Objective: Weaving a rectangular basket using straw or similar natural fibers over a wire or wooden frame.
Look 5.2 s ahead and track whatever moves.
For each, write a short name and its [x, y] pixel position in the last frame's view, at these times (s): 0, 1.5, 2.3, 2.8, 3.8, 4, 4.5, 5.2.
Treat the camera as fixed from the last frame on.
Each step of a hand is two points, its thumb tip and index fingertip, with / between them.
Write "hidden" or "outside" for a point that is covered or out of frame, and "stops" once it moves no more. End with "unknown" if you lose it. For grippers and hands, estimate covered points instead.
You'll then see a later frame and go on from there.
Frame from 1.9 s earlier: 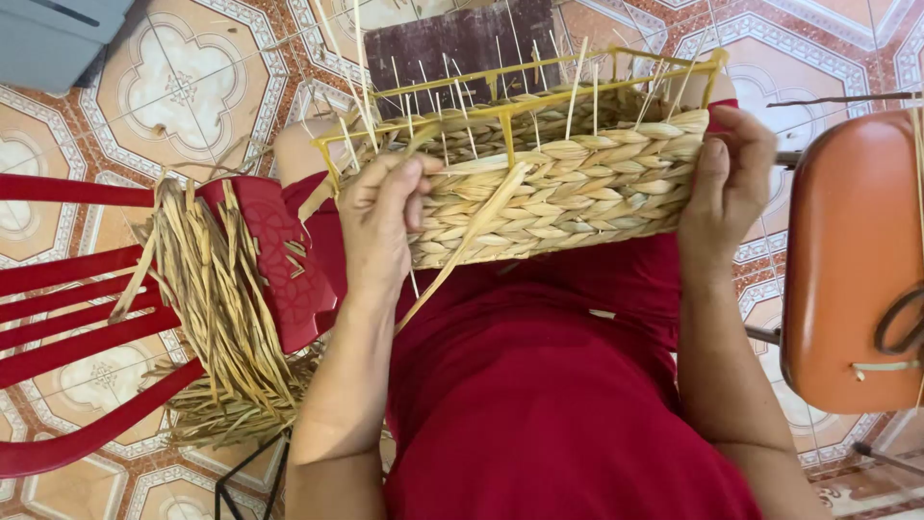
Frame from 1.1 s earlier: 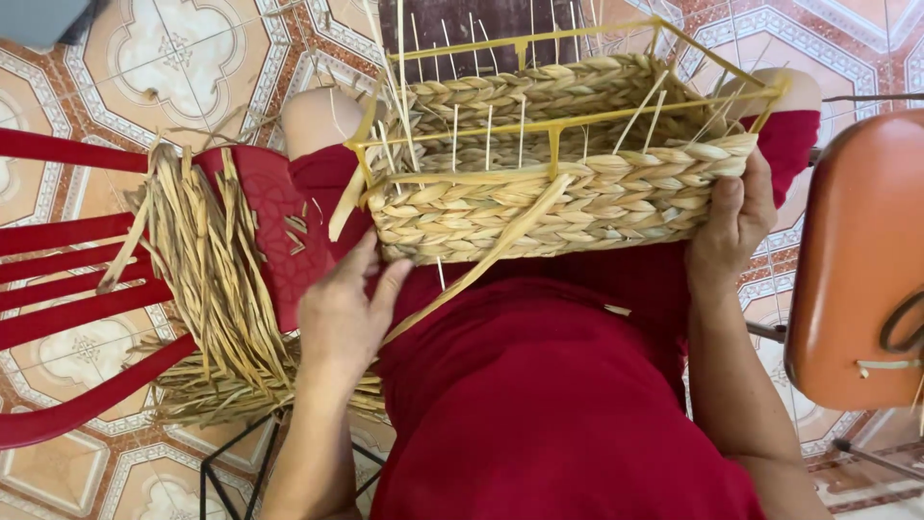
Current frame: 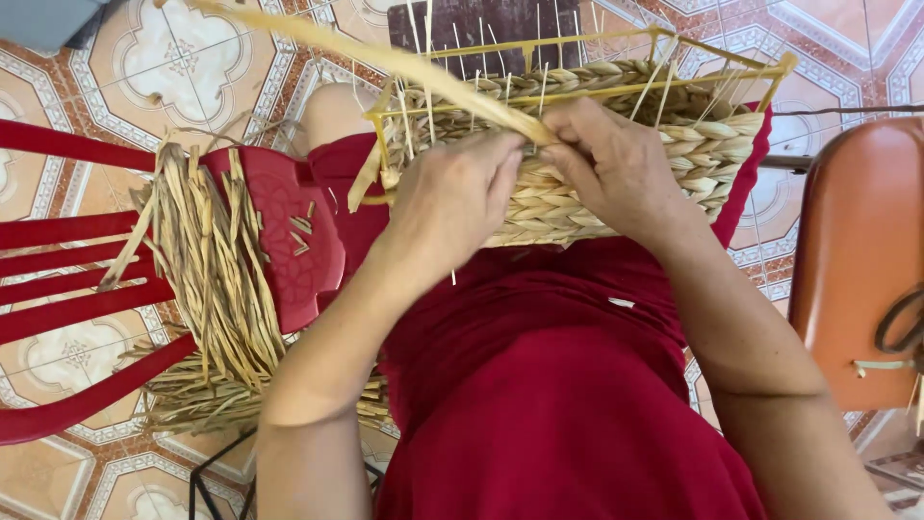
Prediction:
woven straw basket with yellow wire frame: [566, 147] [565, 152] [552, 149] [501, 153] [538, 136] [559, 138] [575, 134] [576, 133]
long flat straw weaving strand: [390, 61] [343, 185] [335, 216] [418, 210] [401, 207] [405, 211] [374, 229] [363, 265]
flat golden straw strip: hidden hidden hidden hidden [53, 249] [149, 164] [372, 196] [365, 218]
left hand: [519, 162]/[517, 150] [467, 189]/[457, 174] [486, 168]/[455, 134] [310, 167]/[298, 145] outside [165, 189]/[163, 177] [507, 143]/[496, 134] [508, 176]/[497, 146]
right hand: [546, 149]/[553, 126] [514, 166]/[512, 143] [512, 135]/[503, 129] [537, 135]/[536, 103] [601, 144]/[590, 141] [581, 136]/[572, 116] [550, 156]/[561, 152] [528, 108]/[540, 100]

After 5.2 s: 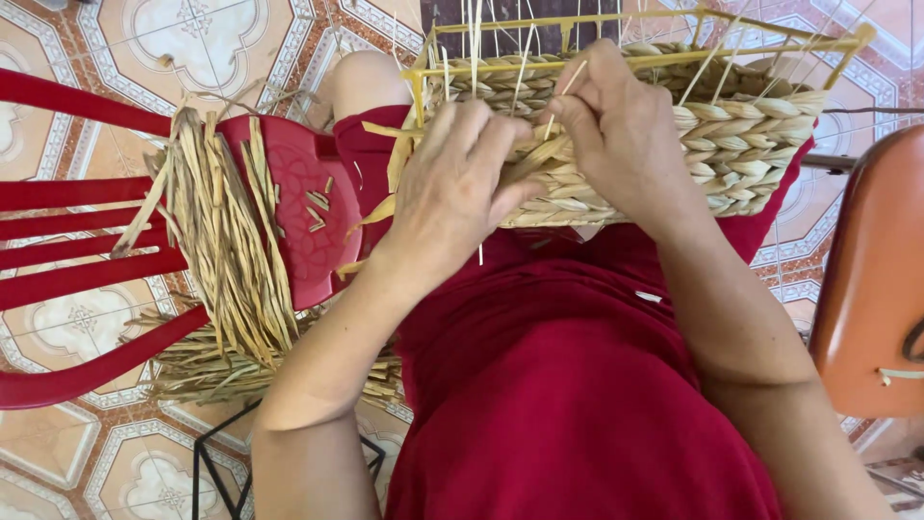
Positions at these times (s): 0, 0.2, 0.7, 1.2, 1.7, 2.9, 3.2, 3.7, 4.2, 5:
woven straw basket with yellow wire frame: [614, 130] [604, 132] [605, 129] [601, 131] [601, 132] [599, 134] [604, 135] [602, 137] stops
long flat straw weaving strand: [378, 260] [385, 220] [360, 60] [510, 41] [365, 151] [438, 92] [479, 57] [418, 142] [375, 140] hidden
flat golden straw strip: [383, 211] [371, 216] [420, 84] [433, 152] [443, 202] [355, 125] [379, 75] [333, 92] [412, 143] hidden
left hand: [537, 173]/[528, 141] [498, 174]/[498, 149] [480, 145]/[453, 117] [518, 148]/[516, 146] [410, 147]/[381, 126] [461, 169]/[452, 160] [456, 111]/[462, 94] [433, 167]/[380, 92] [442, 203]/[403, 170] [427, 134]/[420, 128]
right hand: [562, 100]/[575, 92] [553, 95]/[568, 94] [515, 130]/[518, 110] [528, 109]/[526, 98] [511, 110]/[518, 98] [486, 136]/[492, 117] [495, 125]/[504, 106] [470, 134]/[473, 123] [474, 107]/[484, 94] [453, 125]/[458, 111]

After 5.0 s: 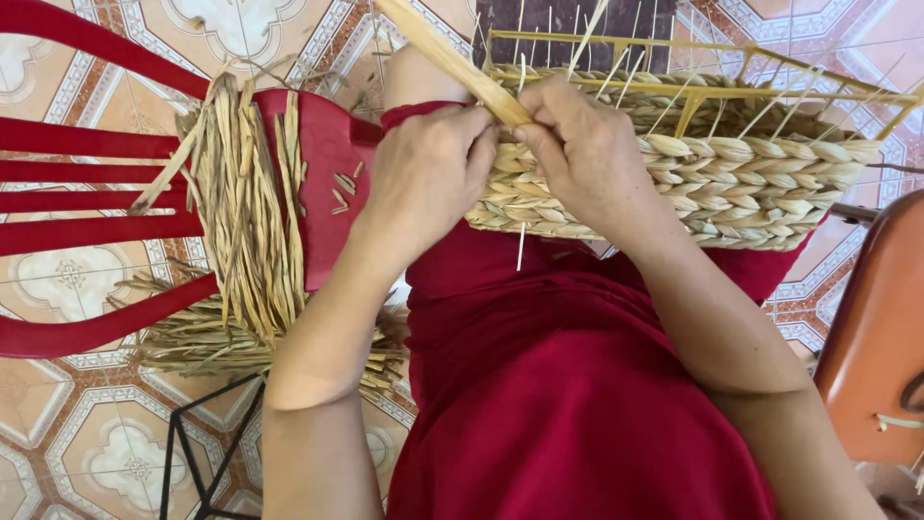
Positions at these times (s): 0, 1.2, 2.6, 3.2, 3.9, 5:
woven straw basket with yellow wire frame: [667, 156] [659, 152] [662, 153] [668, 147] [677, 150] [653, 140]
left hand: [497, 133]/[490, 125] [467, 173]/[456, 148] [483, 100]/[499, 88] [413, 94]/[424, 92] [454, 324]/[483, 309] [471, 83]/[481, 73]
right hand: [521, 126]/[529, 113] [504, 143]/[504, 117] [520, 150]/[502, 116] [644, 149]/[629, 139] [519, 216]/[493, 230] [490, 124]/[501, 110]

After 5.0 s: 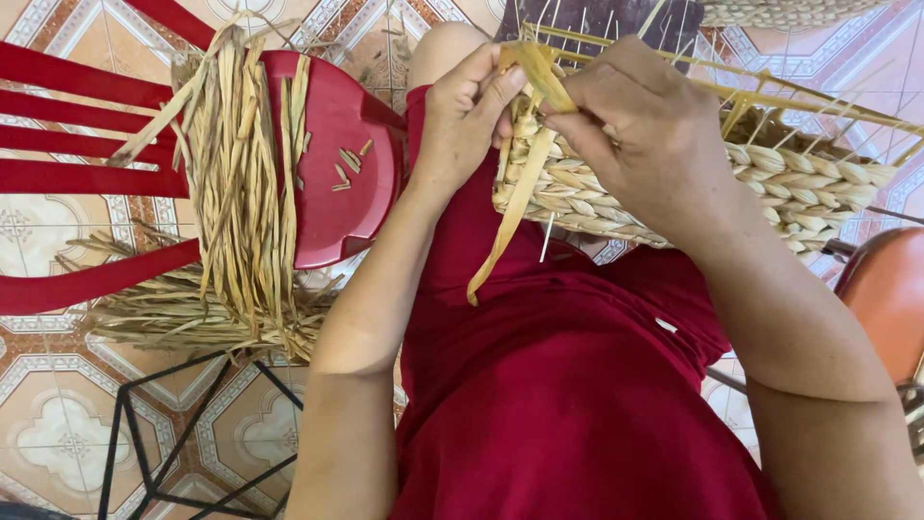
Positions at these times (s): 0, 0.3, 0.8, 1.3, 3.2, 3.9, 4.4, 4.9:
woven straw basket with yellow wire frame: [690, 156] [691, 153] [693, 152] [679, 157] [666, 154] [662, 156] [671, 178] [745, 193]
left hand: [519, 75]/[529, 67] [519, 72]/[530, 56] [517, 73]/[532, 62] [476, 102]/[497, 92] [521, 133]/[493, 123] [499, 111]/[499, 101] [503, 147]/[540, 100] [693, 230]/[688, 221]
right hand: [550, 115]/[567, 101] [546, 111]/[573, 100] [536, 130]/[550, 109] unknown

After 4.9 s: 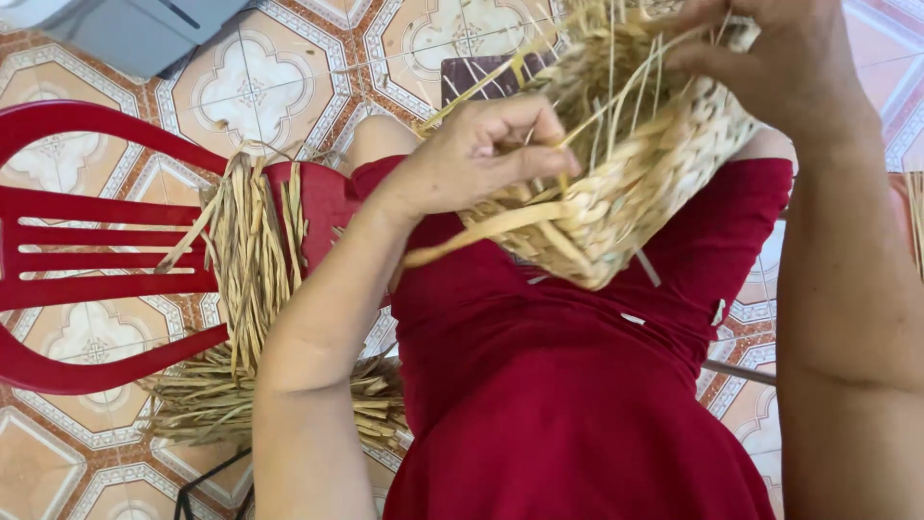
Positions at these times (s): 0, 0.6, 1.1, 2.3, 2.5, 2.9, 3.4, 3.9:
woven straw basket with yellow wire frame: [628, 144] [667, 172] [678, 212] [659, 211] stops
left hand: [559, 166]/[556, 162] [653, 161]/[641, 169] [708, 290]/[677, 249] [660, 267]/[672, 224] [627, 220]/[651, 238] [657, 259]/[668, 255] [665, 252]/[672, 250] [665, 262]/[672, 260]
right hand: [669, 62]/[682, 37] [709, 298]/[683, 292] [859, 432]/[801, 361] [722, 324]/[718, 287] [713, 304]/[708, 273] [709, 305]/[700, 274] [721, 317]/[698, 282] [712, 306]/[696, 282]

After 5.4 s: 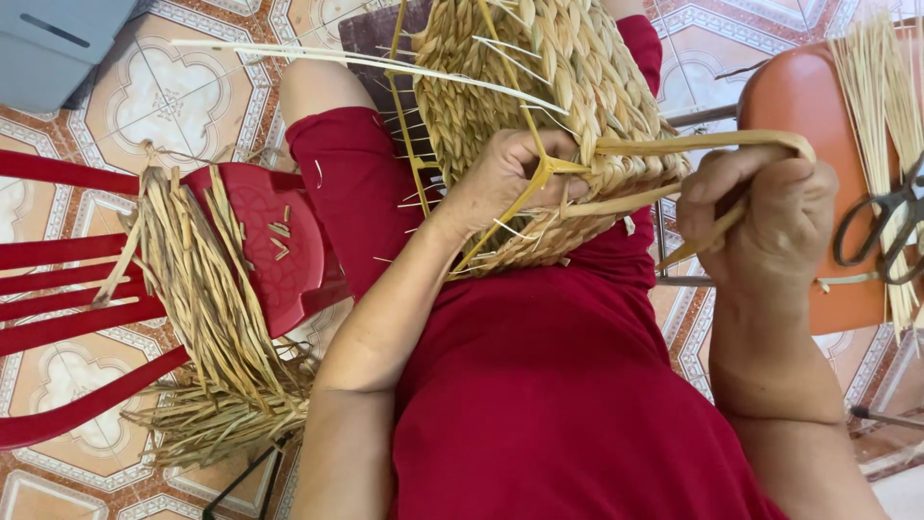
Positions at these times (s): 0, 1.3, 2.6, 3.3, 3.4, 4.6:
left hand: [580, 187]/[574, 182] [572, 182]/[568, 178] [566, 176]/[574, 160] [572, 178]/[574, 171] stops
right hand: [798, 178]/[703, 208] [590, 201]/[599, 179] [594, 187]/[611, 183] [596, 189]/[614, 179] [594, 199]/[609, 179] [592, 197]/[605, 176]

